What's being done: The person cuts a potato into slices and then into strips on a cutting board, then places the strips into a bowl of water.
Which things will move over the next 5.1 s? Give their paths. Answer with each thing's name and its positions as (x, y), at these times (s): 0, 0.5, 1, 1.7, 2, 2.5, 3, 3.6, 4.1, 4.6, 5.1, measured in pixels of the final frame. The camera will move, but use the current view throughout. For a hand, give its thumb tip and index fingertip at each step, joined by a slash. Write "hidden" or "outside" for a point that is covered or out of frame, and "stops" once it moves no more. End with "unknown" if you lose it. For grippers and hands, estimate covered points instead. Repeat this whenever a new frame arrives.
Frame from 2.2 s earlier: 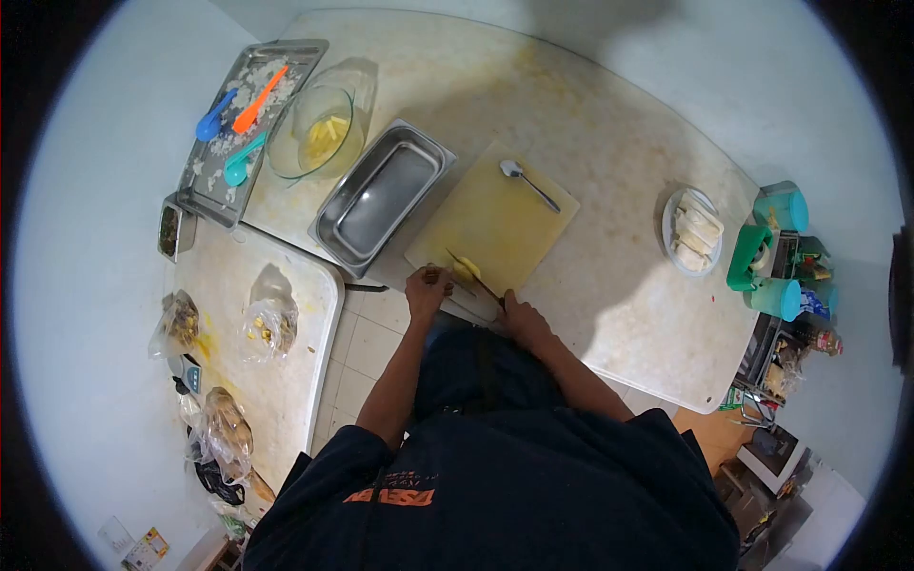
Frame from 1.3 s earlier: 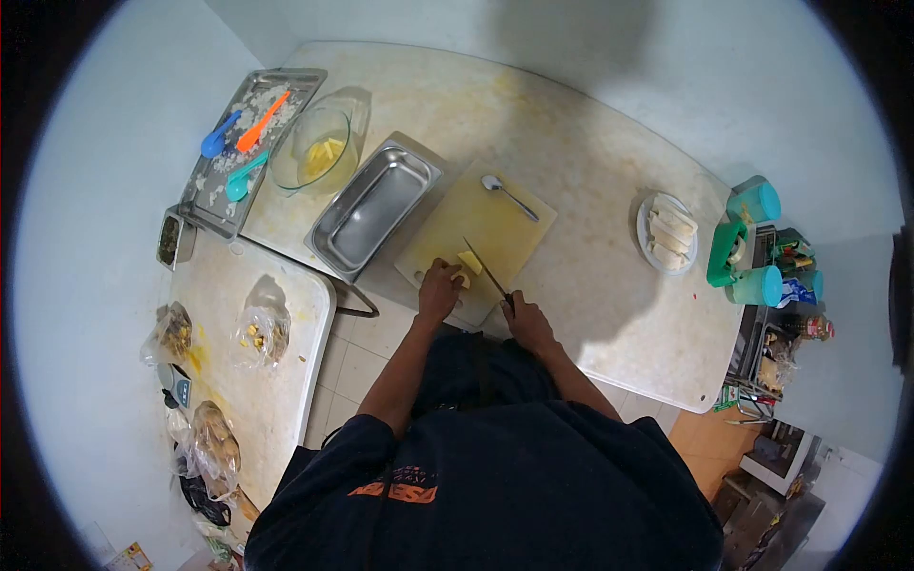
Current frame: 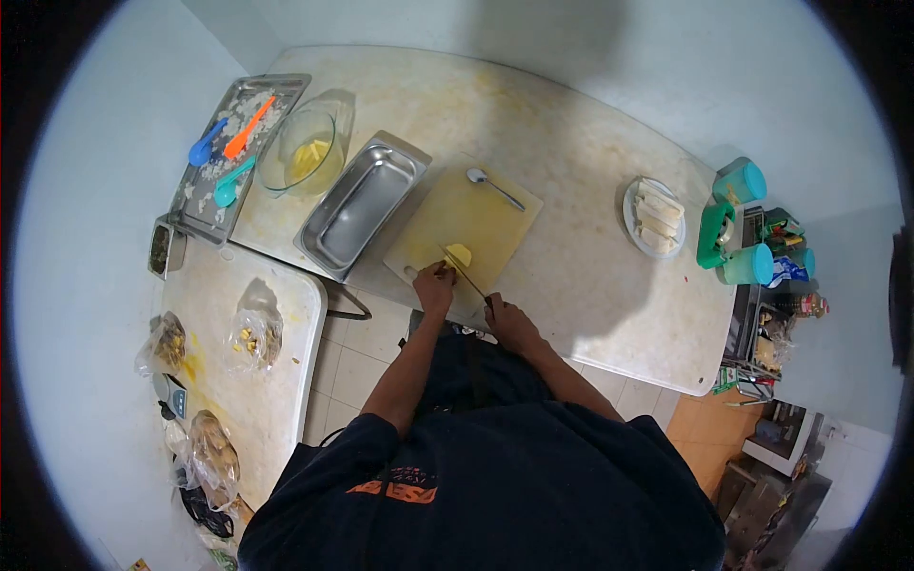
kitchen knife with black handle: (473, 283) (471, 285) (470, 284) (471, 285) (471, 281) (487, 276) (481, 281) (485, 269) (485, 266) (483, 262) (492, 250)
left hand: (451, 270)/(445, 262) (449, 268)/(443, 260) (447, 264)/(440, 261) (448, 252)/(432, 260) (450, 261)/(440, 261) (454, 273)/(456, 254) (441, 267)/(442, 257) (461, 272)/(461, 258) (457, 273)/(460, 258) (453, 272)/(459, 251) (453, 268)/(451, 246)
right hand: (486, 310)/(494, 302) (483, 310)/(491, 303) (484, 309)/(492, 301) (482, 311)/(491, 303) (482, 305)/(492, 301) (498, 303)/(507, 301) (493, 308)/(503, 306) (498, 291)/(511, 286) (499, 285)/(510, 275) (503, 277)/(511, 270) (507, 268)/(515, 266)

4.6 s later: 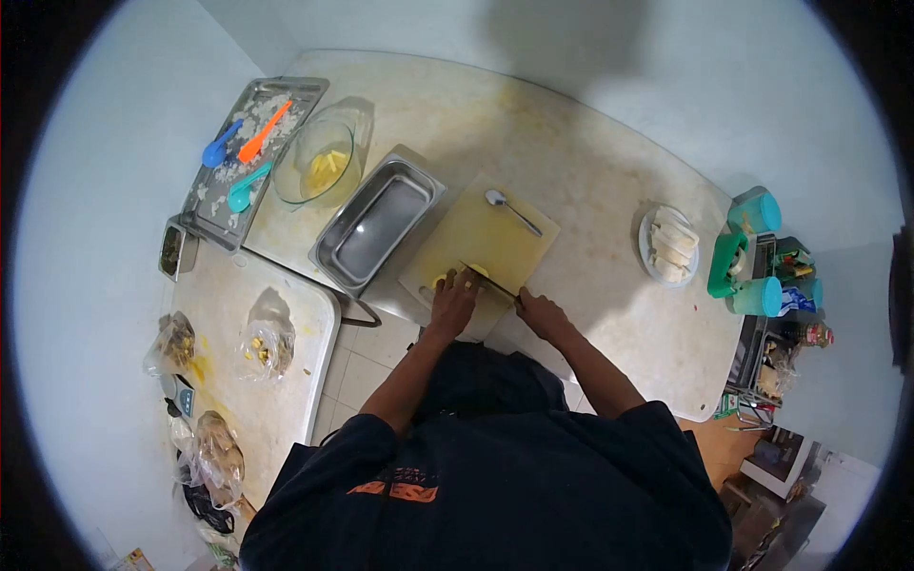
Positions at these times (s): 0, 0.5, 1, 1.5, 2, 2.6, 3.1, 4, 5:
kitchen knife with black handle: (498, 287) (508, 277) (489, 297) (472, 301) (372, 226) (393, 215) (495, 307) (501, 281) (461, 261)
peeled potato pieces: (473, 274) (473, 274) (464, 273) (459, 267) (365, 188) (327, 172) stops
single potato strip: hidden hidden hidden hidden hidden hidden (461, 263) (381, 226) hidden
left hand: (469, 296)/(475, 275) (469, 293)/(468, 270) (460, 293)/(451, 273) (459, 287)/(449, 270) (346, 202)/(340, 193) (378, 238)/(380, 231) (451, 281)/(464, 263) (384, 229)/(390, 248) (303, 198)/(300, 203)
right hand: (517, 303)/(526, 296) (522, 296)/(529, 293) (500, 311)/(507, 309) (478, 314)/(483, 317) (372, 239)/(382, 239) (399, 243)/(407, 243) (490, 330)/(494, 331) (502, 302)/(503, 305) (454, 285)/(460, 287)

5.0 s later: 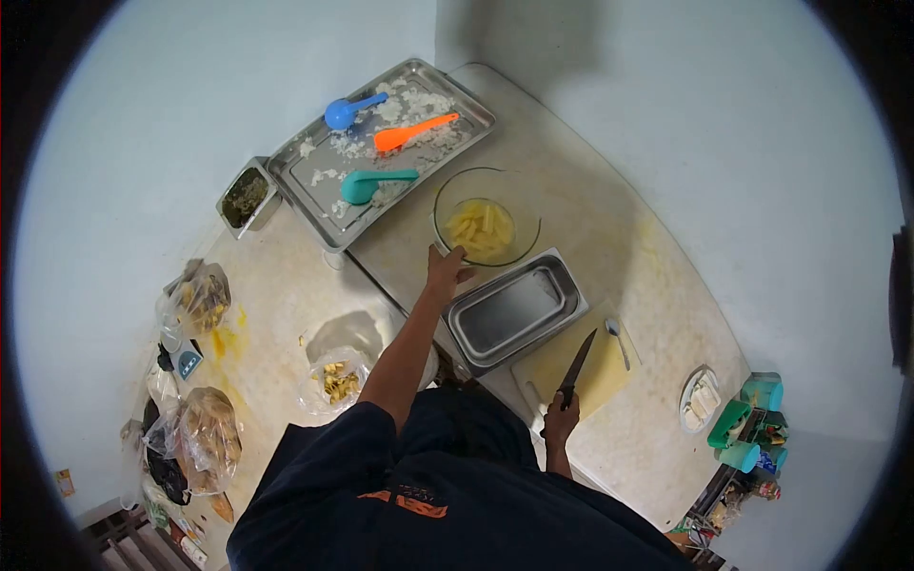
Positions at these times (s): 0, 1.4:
peeled potato pieces: (478, 227) (451, 255)
clear glass bowl: (487, 216) (454, 243)
left hand: (463, 250)/(442, 243) (430, 281)/(422, 275)
right hand: (561, 392)/(562, 394) (575, 392)/(590, 385)

